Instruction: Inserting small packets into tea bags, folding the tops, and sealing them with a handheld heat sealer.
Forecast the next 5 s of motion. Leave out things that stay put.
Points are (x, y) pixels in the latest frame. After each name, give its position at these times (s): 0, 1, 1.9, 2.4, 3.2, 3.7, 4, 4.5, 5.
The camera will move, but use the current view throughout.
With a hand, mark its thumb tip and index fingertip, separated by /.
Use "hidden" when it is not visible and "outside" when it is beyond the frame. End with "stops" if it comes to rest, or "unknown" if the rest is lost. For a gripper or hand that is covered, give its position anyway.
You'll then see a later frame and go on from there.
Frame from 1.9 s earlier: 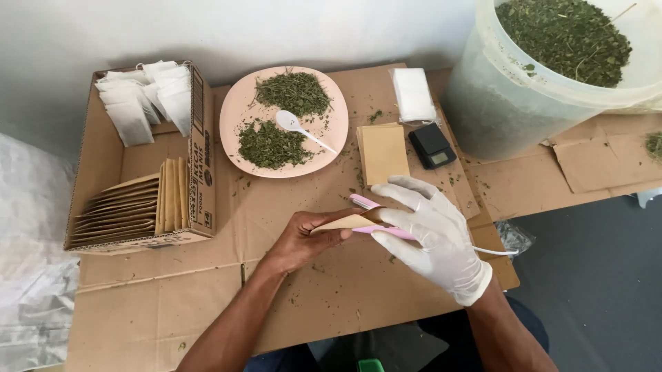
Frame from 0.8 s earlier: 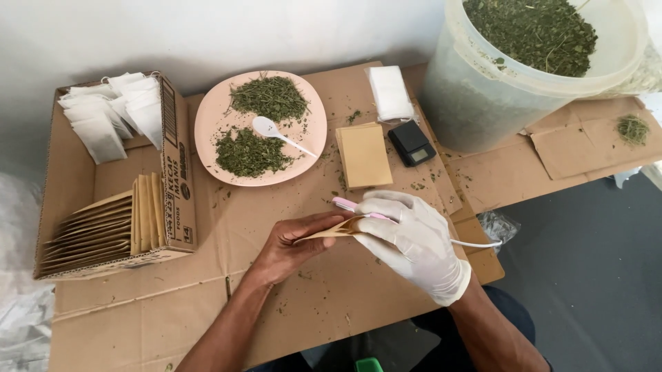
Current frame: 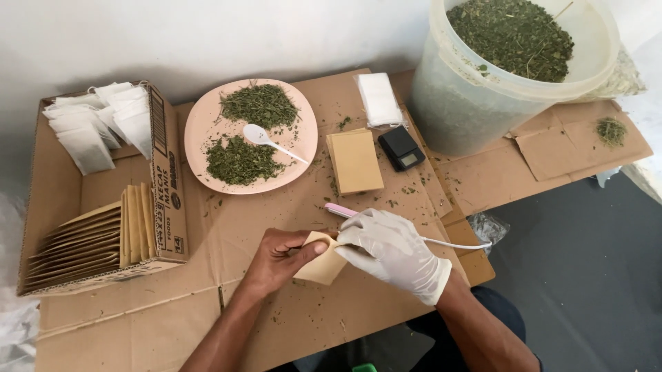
brown kraft paper pouch: (322, 260) (328, 243) (323, 257) (327, 269) (326, 279) stops
left hand: (321, 250)/(329, 234) (330, 255)/(332, 228) (319, 242)/(325, 233) (318, 244)/(325, 234) (314, 252)/(318, 242) (311, 252)/(317, 243) (310, 252)/(315, 241) (312, 244)/(312, 237) (306, 241)/(308, 235)
right hand: (338, 245)/(341, 244) (336, 249)/(346, 239) (342, 243)/(345, 245) (339, 243)/(348, 248) (334, 245)/(327, 241) (343, 259)/(335, 238) (329, 255)/(316, 218) (335, 250)/(327, 234) (336, 249)/(330, 230)

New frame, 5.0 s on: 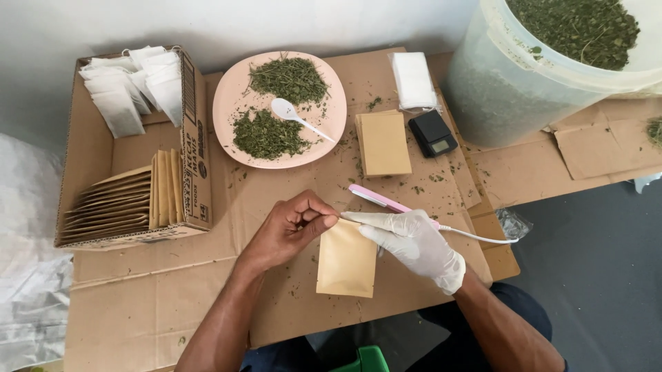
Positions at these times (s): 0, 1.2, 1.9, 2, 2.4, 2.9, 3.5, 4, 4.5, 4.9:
brown kraft paper pouch: (346, 259) (340, 246) (315, 210) (313, 210) (310, 205) (316, 215) (317, 211) stops
pink handheld heat sealer: (385, 203) (385, 203) (380, 218) (381, 216) (384, 201) (343, 202) (341, 196) (345, 196) stops
left hand: (331, 221)/(334, 215) (326, 215)/(331, 200) (312, 235)/(318, 208) (311, 237)/(316, 207) (310, 228)/(313, 201) (318, 236)/(322, 216) (318, 232)/(321, 216) (305, 207)/(319, 200) (301, 202)/(320, 194) (301, 201)/(319, 193)
right hand: (361, 231)/(355, 212) (353, 232)/(349, 214) (380, 236)/(382, 192) (381, 237)/(386, 195) (381, 219)/(391, 176) (343, 213)/(346, 179) (342, 206)/(344, 181) (346, 205)/(349, 180) stops

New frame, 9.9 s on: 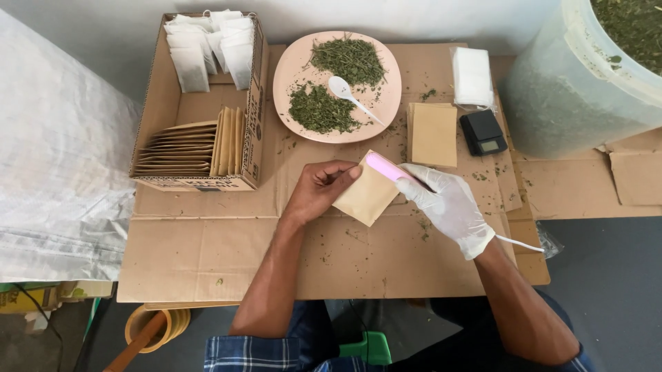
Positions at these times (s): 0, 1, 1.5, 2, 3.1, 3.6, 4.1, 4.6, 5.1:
brown kraft paper pouch: (368, 190) (369, 187) (368, 184) (352, 179) (205, 122) (215, 127) (222, 134) (227, 122) (229, 127)
pink handheld heat sealer: (397, 174) (396, 171) (394, 168) (438, 153) (411, 187) (409, 186) stops
left hand: (361, 173)/(366, 169) (358, 171)/(367, 164) (357, 169)/(366, 162) (335, 164)/(344, 157) (177, 106)/(183, 103) (193, 116)/(206, 122) (215, 129)/(217, 137) (224, 133)/(223, 137) (230, 132)/(227, 115)
right hand: (392, 181)/(397, 167) (399, 181)/(405, 159) (396, 178)/(399, 157) (430, 169)/(445, 146) (406, 208)/(418, 173) (405, 206)/(417, 174) stops

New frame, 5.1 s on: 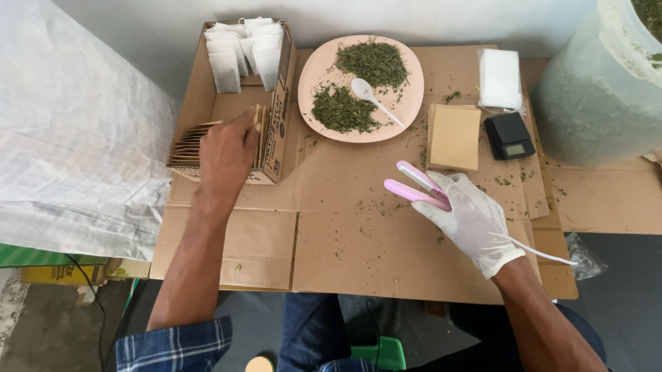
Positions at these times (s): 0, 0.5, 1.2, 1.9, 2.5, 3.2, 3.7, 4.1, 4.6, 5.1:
brown kraft paper pouch: (255, 124) (248, 119) (244, 138) stops
white filled tea bag: (267, 69) (267, 69) (267, 69) (267, 69) (267, 69) (267, 69) (267, 69) (267, 69) (267, 72) (243, 57)
left hand: (256, 129)/(255, 113) (252, 143)/(254, 131) (355, 183)/(365, 174) (353, 172)/(363, 161) (346, 177)/(355, 166) (342, 176)/(350, 166) (235, 62)/(240, 59) (265, 64)/(248, 65) (264, 68)/(255, 61) (239, 49)/(238, 44)
right hand: (418, 207)/(432, 178) (414, 208)/(427, 177) (408, 211)/(420, 176) (424, 176)/(431, 173) (429, 206)/(439, 182) (419, 218)/(432, 182) (420, 218)/(432, 181) (419, 213)/(434, 178) stops

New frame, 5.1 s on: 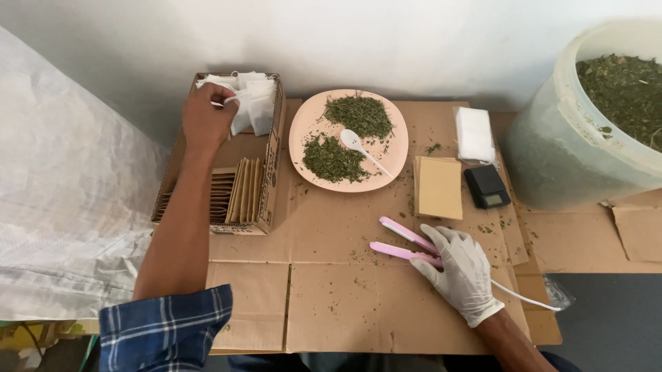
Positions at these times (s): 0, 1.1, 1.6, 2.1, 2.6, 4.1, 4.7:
pink handheld heat sealer: (411, 245) (424, 251) stops
white filled tea bag: (239, 114) (403, 274) (391, 266) (383, 248) (414, 262) (432, 266) (414, 274)
left hand: (233, 103)/(232, 99) (404, 257)/(407, 249) (388, 248)/(392, 240) (373, 233)/(373, 226) (414, 249)/(409, 225) (368, 232)/(368, 228) (406, 287)/(408, 243)
right hand: (414, 261)/(426, 227) (404, 264)/(406, 240) (424, 254)/(414, 254) (443, 247)/(440, 239) (396, 279)/(405, 235) (432, 238)/(431, 234) (418, 249)/(417, 243)

